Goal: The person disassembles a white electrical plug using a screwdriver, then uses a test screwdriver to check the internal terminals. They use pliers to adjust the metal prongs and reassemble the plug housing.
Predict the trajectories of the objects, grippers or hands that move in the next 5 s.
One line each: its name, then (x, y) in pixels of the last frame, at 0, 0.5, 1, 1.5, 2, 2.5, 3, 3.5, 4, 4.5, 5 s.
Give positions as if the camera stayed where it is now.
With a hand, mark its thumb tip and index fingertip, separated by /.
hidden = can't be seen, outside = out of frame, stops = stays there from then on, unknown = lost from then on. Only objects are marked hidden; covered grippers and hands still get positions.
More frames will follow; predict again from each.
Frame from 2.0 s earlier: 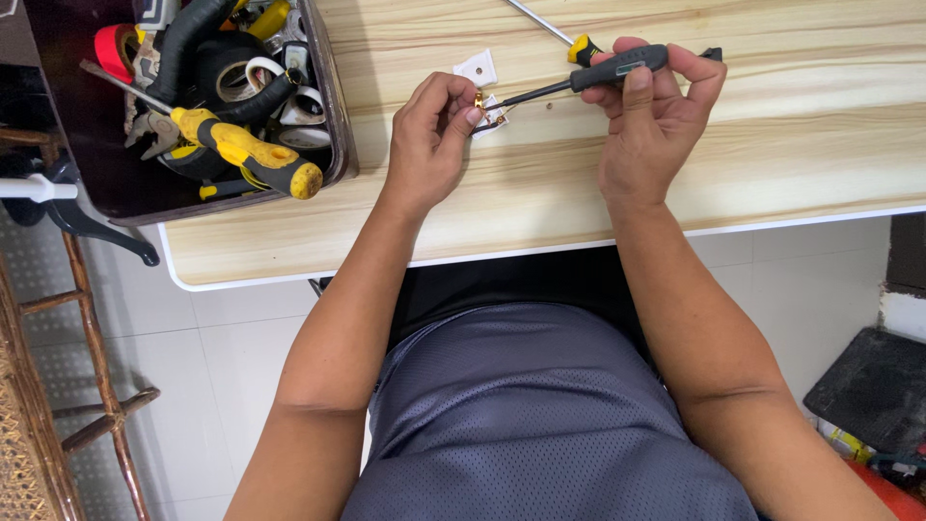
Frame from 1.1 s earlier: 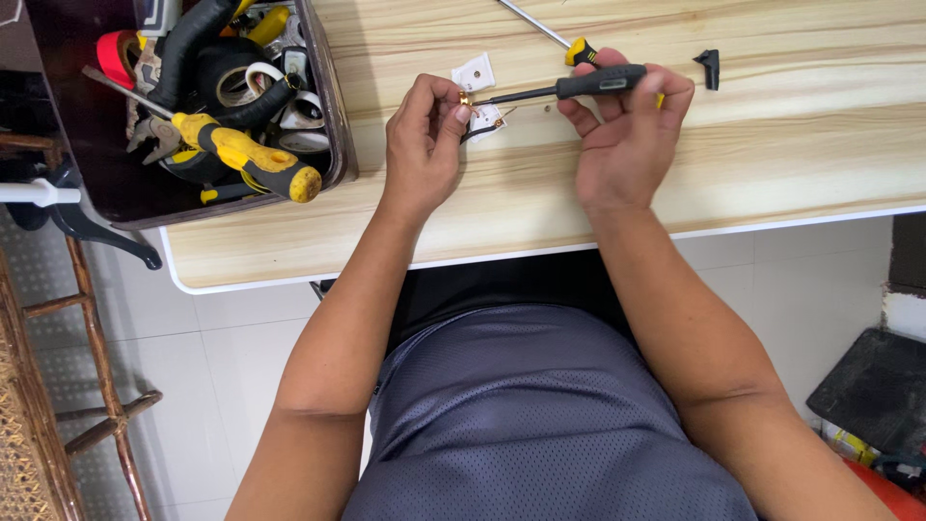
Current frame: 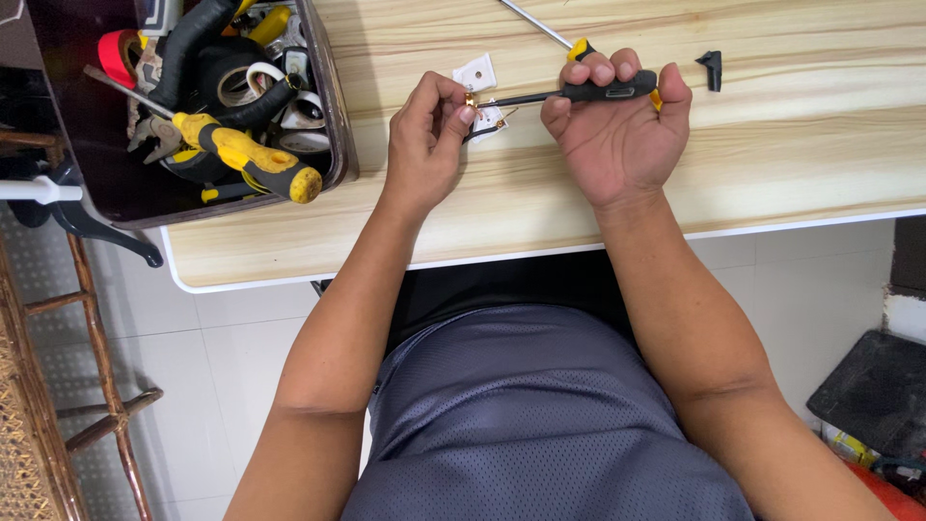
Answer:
black test screwdriver: (570, 93) (568, 90) (563, 92) (561, 124) (562, 123) (562, 123) (588, 122) (567, 128) (567, 123) (564, 123) (573, 130)
right hand: (670, 66)/(632, 81) (657, 60)/(632, 72) (654, 65)/(624, 69) (621, 125)/(598, 123) (570, 139)/(575, 122) (575, 135)/(595, 114) (599, 136)/(618, 116) (581, 140)/(604, 121) (579, 133)/(604, 118) (578, 133)/(601, 119) (588, 142)/(612, 128)

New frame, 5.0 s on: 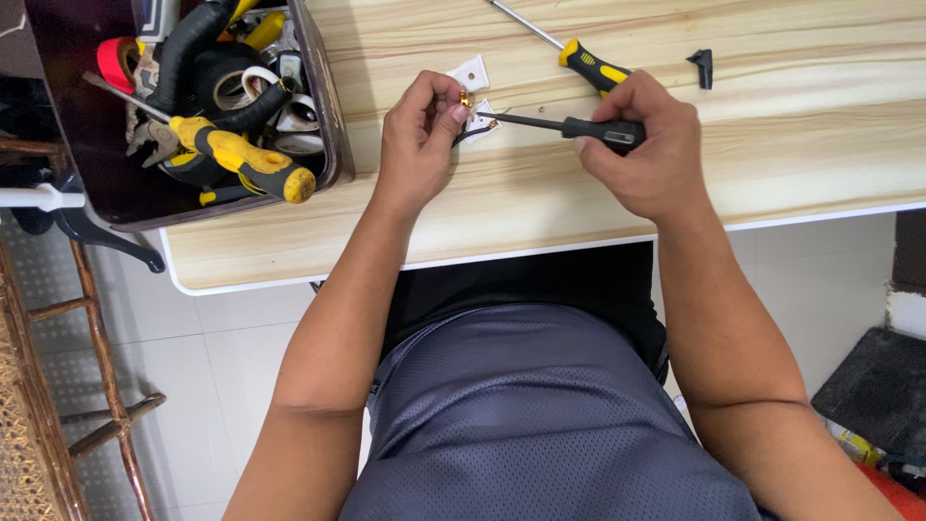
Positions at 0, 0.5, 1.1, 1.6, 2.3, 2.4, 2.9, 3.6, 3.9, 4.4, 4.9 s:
black test screwdriver: (567, 127) (561, 128) (559, 131) (559, 94) (533, 80) stops
brass plug prong: (464, 98) (465, 99) (465, 100) (465, 99) (467, 102) (470, 103) (476, 109) (484, 114) (485, 109) (491, 114) (531, 97)
white plug half with prong: (480, 120) (480, 120) (480, 120) (480, 120) (480, 120) (480, 120) (480, 120) (509, 129) (508, 126) (501, 123) (495, 121)
left hand: (464, 105)/(459, 104) (464, 107)/(457, 104) (465, 107)/(459, 104) (462, 107)/(459, 104) (466, 108)/(464, 103) (466, 110)/(464, 103) (474, 114)/(474, 106) (479, 120)/(478, 109) (480, 114)/(475, 97) (484, 120)/(473, 107) (485, 122)/(487, 106)
right hand: (583, 139)/(607, 124) (576, 140)/(599, 126) (576, 141)/(596, 127) (569, 127)/(577, 102) (521, 123)/(521, 110) (498, 121)/(498, 110) (482, 120)/(485, 109) (491, 128)/(494, 116) (491, 126)/(495, 96) (500, 98)/(502, 98) (542, 82)/(535, 86)

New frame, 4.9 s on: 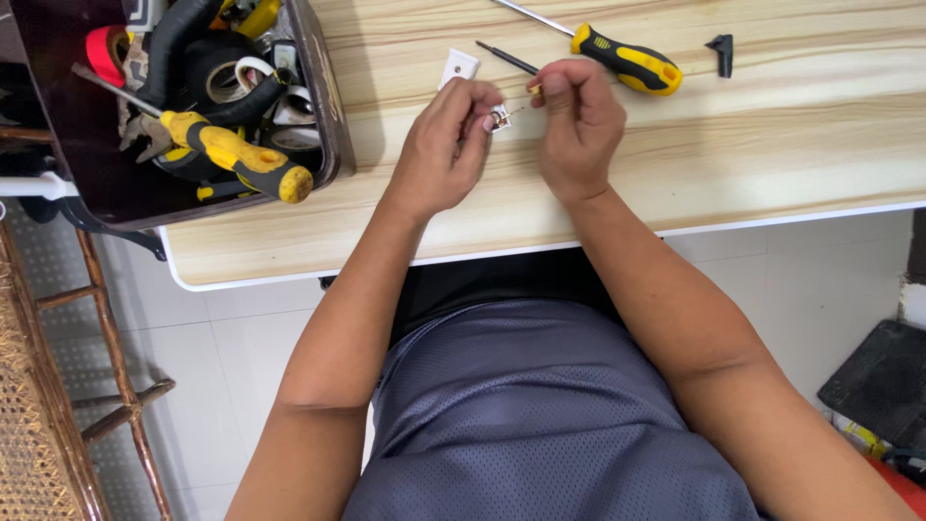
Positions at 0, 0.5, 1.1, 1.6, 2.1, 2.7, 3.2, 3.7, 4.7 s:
brass plug prong: (535, 91) (531, 116) (526, 143) (526, 130) (526, 117) (520, 118) (521, 119) (525, 143) hidden
black electrical cord: (463, 137) (464, 124) (444, 121) (444, 123) (444, 124) (444, 122) (447, 129) (454, 130) hidden
left hand: (487, 118)/(490, 102) (456, 82)/(453, 98) (482, 101)/(473, 110) (480, 100)/(479, 99) (481, 101)/(481, 103) (481, 102)/(480, 103) (485, 112)/(485, 109) (489, 115)/(490, 103) (490, 123)/(488, 124)
right hand: (547, 75)/(540, 79) (530, 151)/(527, 136) (542, 151)/(539, 131) (530, 131)/(530, 126) (538, 101)/(532, 106) (535, 105)/(529, 109) (536, 105)/(530, 109) (537, 130)/(543, 113) (517, 134)/(513, 126)

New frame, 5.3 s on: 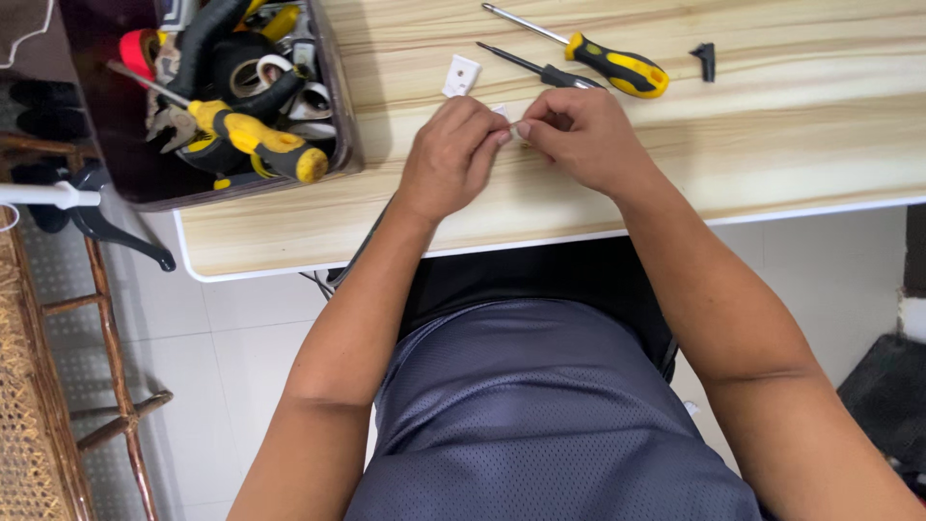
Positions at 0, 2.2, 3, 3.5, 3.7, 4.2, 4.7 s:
black-handled pliers: (194, 103) (194, 103) (323, 28) (647, 150) (603, 157) (576, 192) (564, 181)
left hand: (505, 133)/(499, 129) (500, 132)/(504, 95) (502, 136)/(498, 110) (488, 139)/(485, 129) (491, 139)/(487, 132) (490, 142)/(485, 143) (493, 145)/(486, 147)
right hand: (520, 128)/(526, 136) (245, 79)/(231, 53) (404, 82)/(393, 53) (644, 212)/(634, 206) (630, 237)/(619, 230) (650, 243)/(584, 237) (632, 225)/(592, 224)

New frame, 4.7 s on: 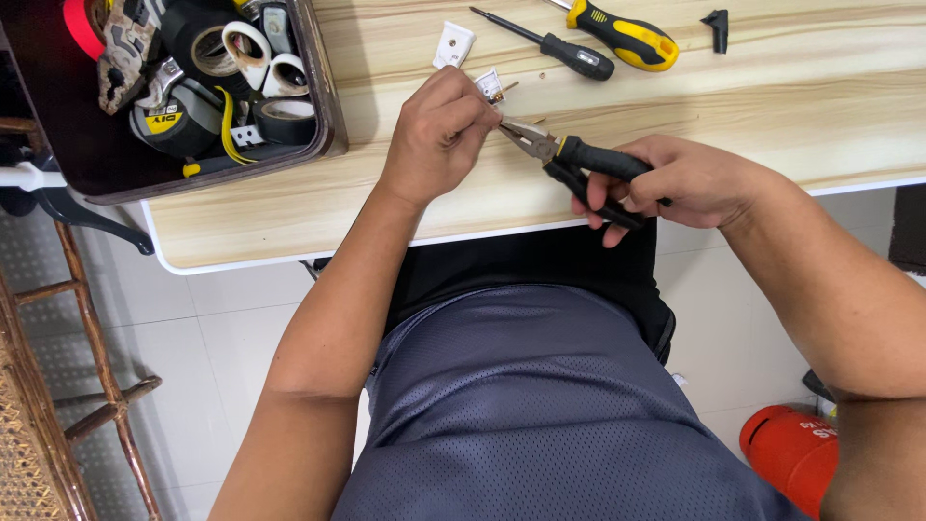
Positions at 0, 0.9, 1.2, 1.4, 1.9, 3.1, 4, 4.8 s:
black-handled pliers: (569, 159) (585, 142) (586, 117) (587, 114) (611, 148) (592, 132) (629, 114) (591, 147)
left hand: (493, 119)/(485, 121) (500, 120)/(498, 112) (501, 120)/(499, 116) (500, 121)/(495, 117) (500, 121)/(485, 121) (503, 122)/(503, 116) (499, 122)/(498, 117) (495, 126)/(505, 122)
right hand: (641, 207)/(598, 207) (636, 185)/(618, 175) (640, 127)/(637, 116) (648, 123)/(632, 105) (687, 191)/(627, 195) (650, 175)/(625, 171) (694, 170)/(638, 153) (684, 159)/(627, 184)

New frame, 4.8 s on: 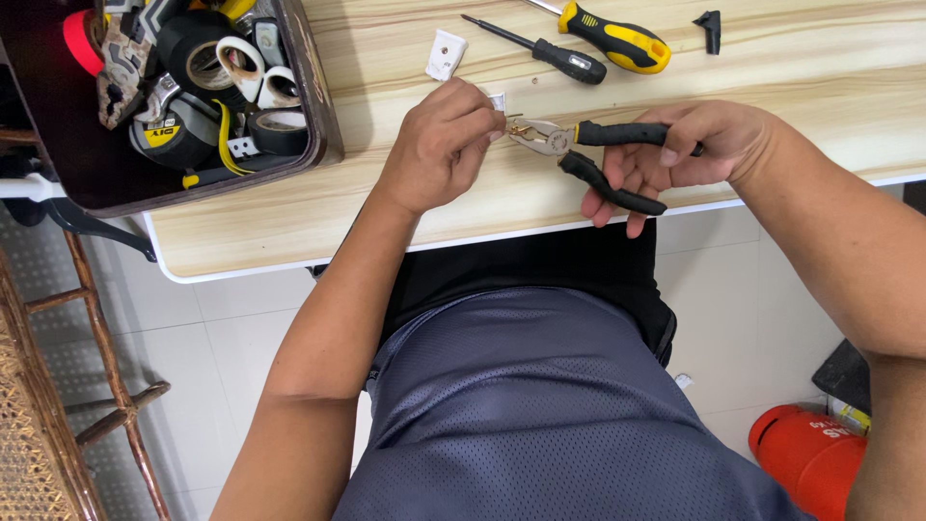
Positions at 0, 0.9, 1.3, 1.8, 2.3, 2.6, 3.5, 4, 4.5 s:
black-handled pliers: (584, 149) (586, 138) (585, 124) (619, 151) (587, 155) (583, 153) (585, 131) (623, 127) (585, 165)
right hand: (679, 159)/(622, 185) (650, 173)/(627, 167) (638, 117)/(622, 116) (717, 179)/(645, 188) (690, 173)/(618, 191) (675, 171)/(631, 182) (631, 137)/(624, 131) (681, 183)/(631, 161) (672, 195)/(612, 197)

